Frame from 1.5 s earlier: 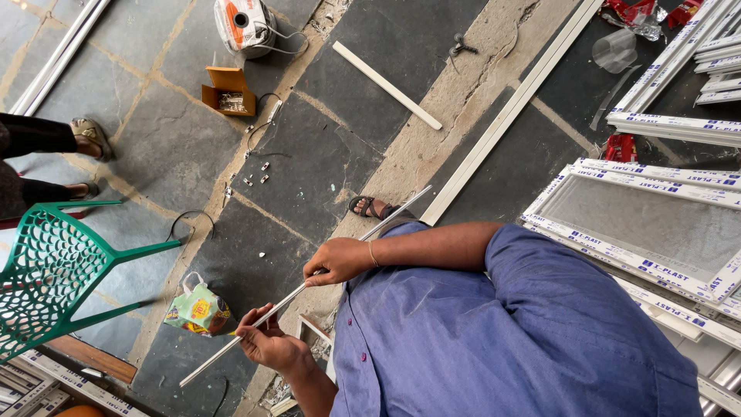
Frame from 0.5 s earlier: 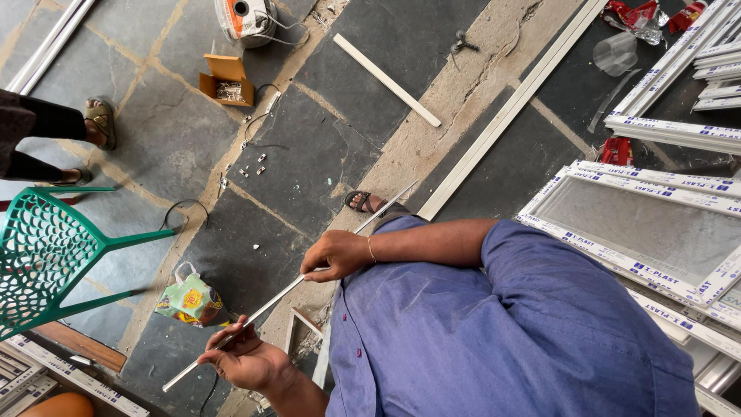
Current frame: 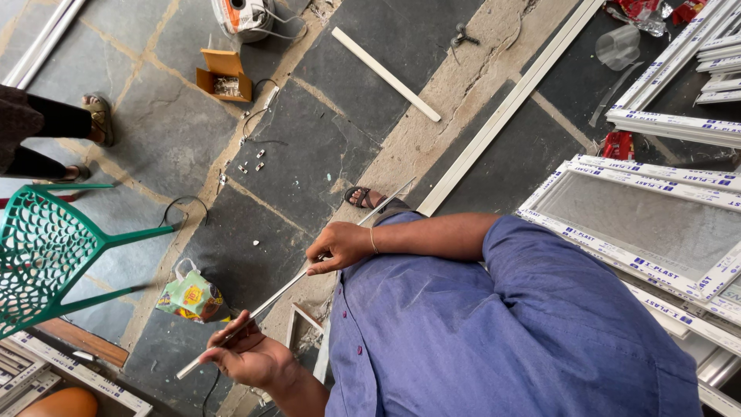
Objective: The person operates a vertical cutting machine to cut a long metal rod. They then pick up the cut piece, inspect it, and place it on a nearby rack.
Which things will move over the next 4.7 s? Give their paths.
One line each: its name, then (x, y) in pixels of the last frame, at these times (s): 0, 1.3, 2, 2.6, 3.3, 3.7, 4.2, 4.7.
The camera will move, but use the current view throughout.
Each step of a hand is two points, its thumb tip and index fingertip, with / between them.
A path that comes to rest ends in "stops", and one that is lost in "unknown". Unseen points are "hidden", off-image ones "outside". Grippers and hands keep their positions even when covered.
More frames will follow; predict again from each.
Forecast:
long thin metal rod: (296, 278) (314, 274) (315, 272) (314, 278) (317, 265) (314, 260) (312, 270) (311, 281)
left hand: (196, 362)/(221, 330) (217, 380)/(233, 348) (238, 377)/(241, 347) (252, 361)/(261, 339) (291, 302)/(276, 297) (295, 289)/(284, 284) (290, 311)/(286, 299) (289, 325)/(283, 314)
right hand: (311, 275)/(328, 262) (327, 269)/(338, 257) (332, 259)/(333, 251) (337, 259)/(327, 260) (335, 253)/(326, 252) (331, 247)/(324, 247) (327, 258)/(320, 258) (325, 268)/(317, 267)

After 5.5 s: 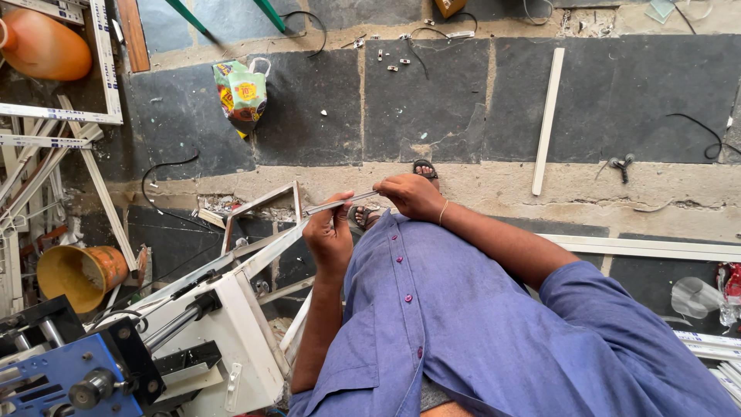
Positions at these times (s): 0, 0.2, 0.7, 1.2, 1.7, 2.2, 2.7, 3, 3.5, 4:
long thin metal rod: (368, 195) (369, 192) (360, 189) (366, 189) (369, 194) (365, 191) (365, 199) (373, 220) (389, 233) (353, 232)
left hand: (348, 202)/(347, 192) (345, 195)/(341, 186) (334, 190)/(328, 184) (351, 190)/(346, 185) (351, 192)/(345, 184) (316, 197)/(323, 181) (292, 211)/(315, 194) (325, 246)/(366, 235) (348, 254)/(379, 255) (274, 289)/(309, 274)
right hand: (384, 195)/(376, 190) (388, 196)/(379, 189) (403, 194)/(386, 195) (383, 191)/(381, 191) (386, 189)/(388, 199) (388, 188)/(390, 197) (392, 193)/(397, 201) (400, 207)/(401, 217) (405, 216)/(404, 217) (402, 195)/(392, 174)

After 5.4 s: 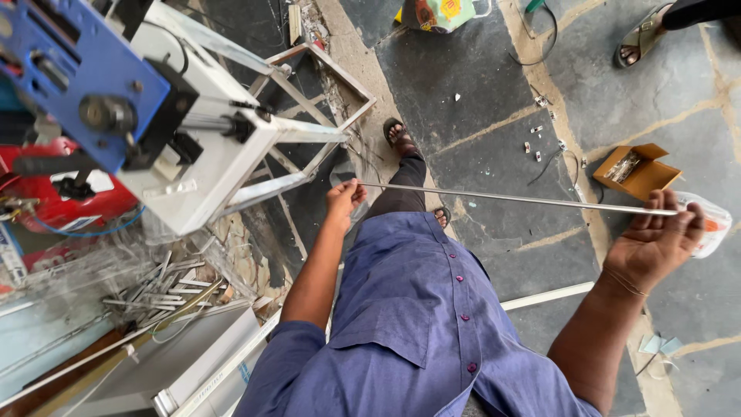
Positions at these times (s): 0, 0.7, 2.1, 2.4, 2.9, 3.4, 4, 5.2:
long thin metal rod: (509, 199) (405, 5) outside outside outside outside outside outside
left hand: (357, 169)/(363, 172) (425, 25)/(424, 1) outside outside outside outside outside outside
right hand: (692, 215)/(698, 206) outside outside outside outside outside outside outside

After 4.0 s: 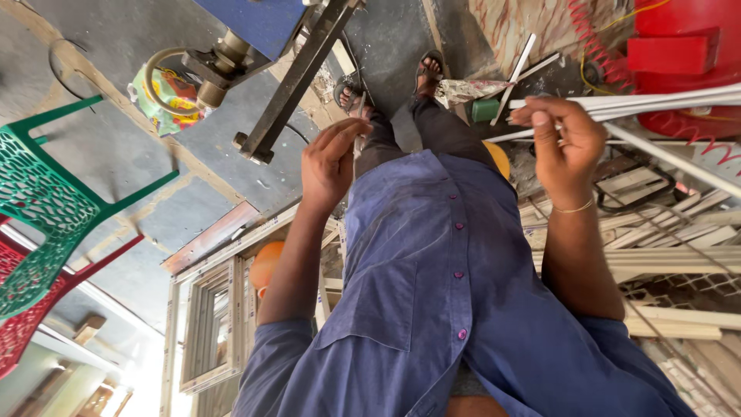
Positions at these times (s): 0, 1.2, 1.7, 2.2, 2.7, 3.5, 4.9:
long thin metal rod: (428, 118) (511, 65) (478, 73) (444, 87) (457, 70) (462, 79) (511, 30)
left hand: (349, 142)/(366, 129) (499, 80)/(497, 63) (472, 81)/(464, 71) (465, 72)/(456, 60) (459, 70)/(458, 56) (461, 87)/(464, 70) (438, 101)/(441, 97)
right hand: (536, 112)/(532, 102) outside (527, 35)/(502, 33) (515, 22)/(491, 20) (479, 49)/(461, 53) (479, 58)/(460, 62) outside

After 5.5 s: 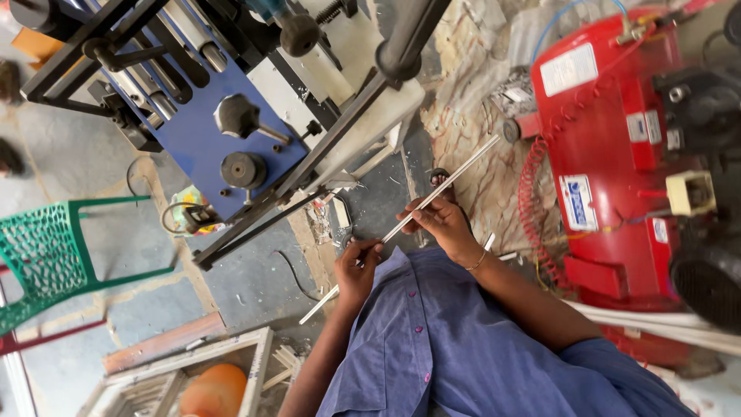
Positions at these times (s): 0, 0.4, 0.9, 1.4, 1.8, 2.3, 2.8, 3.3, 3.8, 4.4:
long thin metal rod: (399, 228) (439, 183) (447, 189) (445, 193) (443, 195) (439, 194) (476, 143) (473, 137) (460, 144) (437, 150)
left hand: (378, 247)/(376, 242) (426, 206)/(423, 206) (440, 203)/(434, 205) (450, 189)/(445, 185) (448, 190)/(445, 187) (450, 184)/(445, 180) (446, 193)/(441, 200) (441, 200)/(439, 212) (435, 204)/(433, 212) (421, 219)/(424, 226)
right hand: (417, 214)/(408, 208) (444, 179)/(435, 177) (477, 128)/(466, 132) (471, 139)/(461, 141) (471, 151)/(460, 153) (478, 130)/(481, 146) (533, 42)/(531, 70) (505, 81)/(498, 97) (476, 110)/(476, 122) (439, 147)/(444, 159)

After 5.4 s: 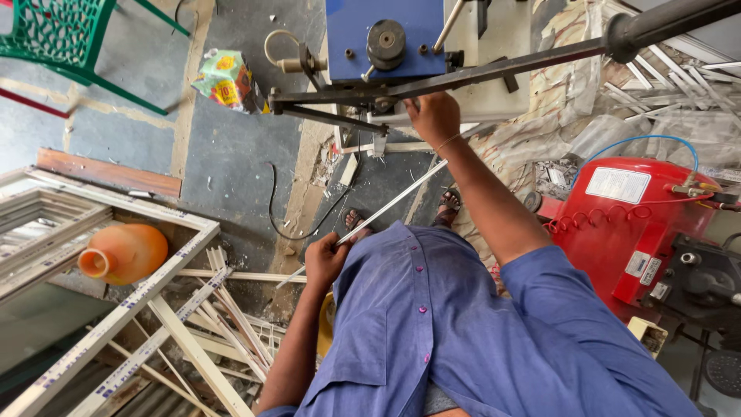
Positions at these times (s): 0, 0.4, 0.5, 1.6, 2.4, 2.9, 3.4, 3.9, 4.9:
long thin metal rod: (370, 219) (378, 222) (382, 221) (393, 211) (401, 210) (400, 209) (400, 210) (408, 204) (418, 202)
dark L-shaped try square: (504, 67) (504, 67) (504, 67) hidden (511, 145) (524, 137) (535, 132) (537, 127) (551, 124)
left hand: (353, 238)/(332, 253) (367, 236)/(347, 252) (371, 235)/(351, 249) (390, 224)/(377, 230) (401, 213)/(399, 207) stops
right hand: (401, 95)/(408, 90) (509, 95)/(504, 102) (524, 95)/(519, 100) (503, 58)/(513, 44) (506, 156)/(517, 145) (520, 148)/(532, 134) (526, 144)/(539, 128) (525, 139)/(524, 136) (546, 136)/(536, 131)

